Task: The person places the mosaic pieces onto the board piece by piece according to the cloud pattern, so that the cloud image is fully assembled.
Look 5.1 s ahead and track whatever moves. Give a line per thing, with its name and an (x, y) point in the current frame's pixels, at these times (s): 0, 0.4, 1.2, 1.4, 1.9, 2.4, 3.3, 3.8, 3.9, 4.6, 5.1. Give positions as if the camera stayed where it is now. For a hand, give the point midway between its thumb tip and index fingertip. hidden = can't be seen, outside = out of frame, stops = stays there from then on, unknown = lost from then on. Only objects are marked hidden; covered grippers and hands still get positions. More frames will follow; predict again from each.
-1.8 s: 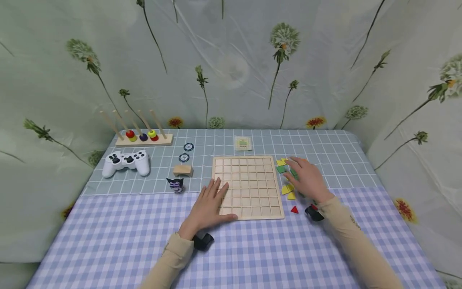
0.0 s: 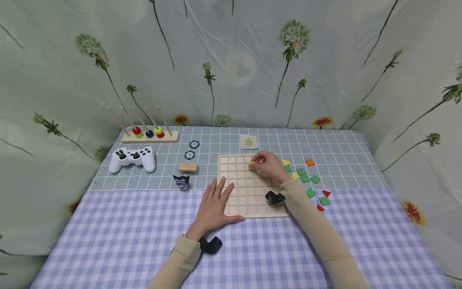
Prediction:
yellow quarter-circle tile: (252, 165) (242, 166) stops
orange square tile: (310, 162) (310, 162) (310, 162) (310, 162) (310, 162) (310, 161) (266, 161) (249, 167) stops
right hand: (249, 164) (239, 165) (239, 166) (242, 166) (296, 158) (310, 162) (265, 163) (249, 165) (248, 165) (248, 166) (271, 158)

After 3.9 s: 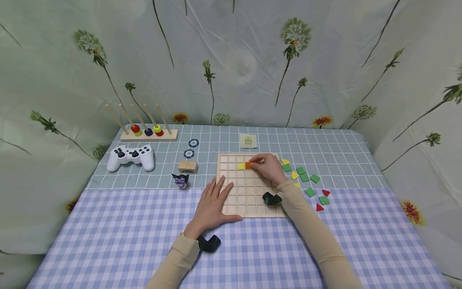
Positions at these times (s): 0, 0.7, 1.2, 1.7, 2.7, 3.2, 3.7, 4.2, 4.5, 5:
yellow quarter-circle tile: (285, 161) (285, 161) (286, 161) (286, 161) (284, 159) (262, 164) (257, 165) stops
right hand: (248, 164) (248, 165) (271, 157) (283, 160) (282, 161) (259, 164) (255, 165) (257, 166) (266, 164) (293, 170)

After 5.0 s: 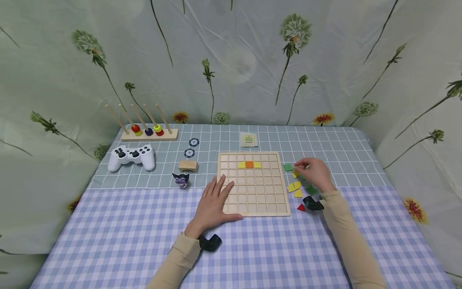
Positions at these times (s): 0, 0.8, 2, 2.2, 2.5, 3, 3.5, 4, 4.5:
yellow quarter-circle tile: (295, 173) (293, 168) (233, 172) stops
right hand: (294, 169) (290, 170) (231, 170) (231, 172) (232, 172) (265, 162) (291, 168) (288, 170) (288, 171)

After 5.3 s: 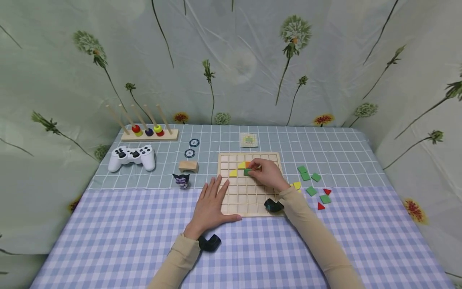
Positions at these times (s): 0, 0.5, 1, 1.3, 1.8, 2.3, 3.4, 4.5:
green square tile: (302, 169) (302, 169) (302, 169) (302, 169) (301, 169) (300, 169) (250, 172) (250, 172)
right hand: (246, 172) (239, 172) (251, 170) (283, 163) (305, 170) (300, 170) (250, 171) (286, 167)

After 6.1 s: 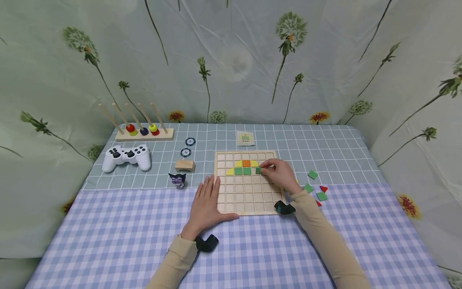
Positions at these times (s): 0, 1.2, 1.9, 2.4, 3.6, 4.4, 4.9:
yellow quarter-circle tile: hidden hidden (293, 182) (293, 183) (286, 171) (262, 170) (264, 170)
right hand: (259, 170) (259, 172) (294, 179) (294, 182) (284, 173) (262, 171) (267, 170)

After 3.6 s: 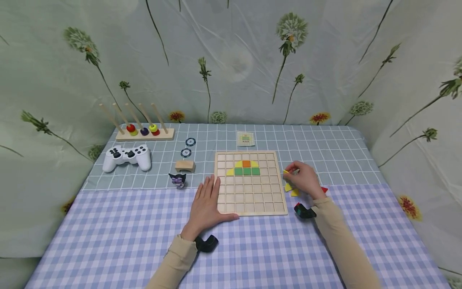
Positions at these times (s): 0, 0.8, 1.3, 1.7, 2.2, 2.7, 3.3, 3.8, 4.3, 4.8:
yellow quarter-circle tile: (286, 172) (263, 170) stops
yellow quarter-circle tile: (288, 188) (288, 188) (288, 188) (288, 188) (288, 186) (291, 184) (280, 175) (240, 177) (230, 179) (230, 179)
right hand: (284, 174) (262, 171) (268, 171) (287, 177) (287, 188) (291, 187) (278, 179) (239, 180) (228, 179) (229, 181)

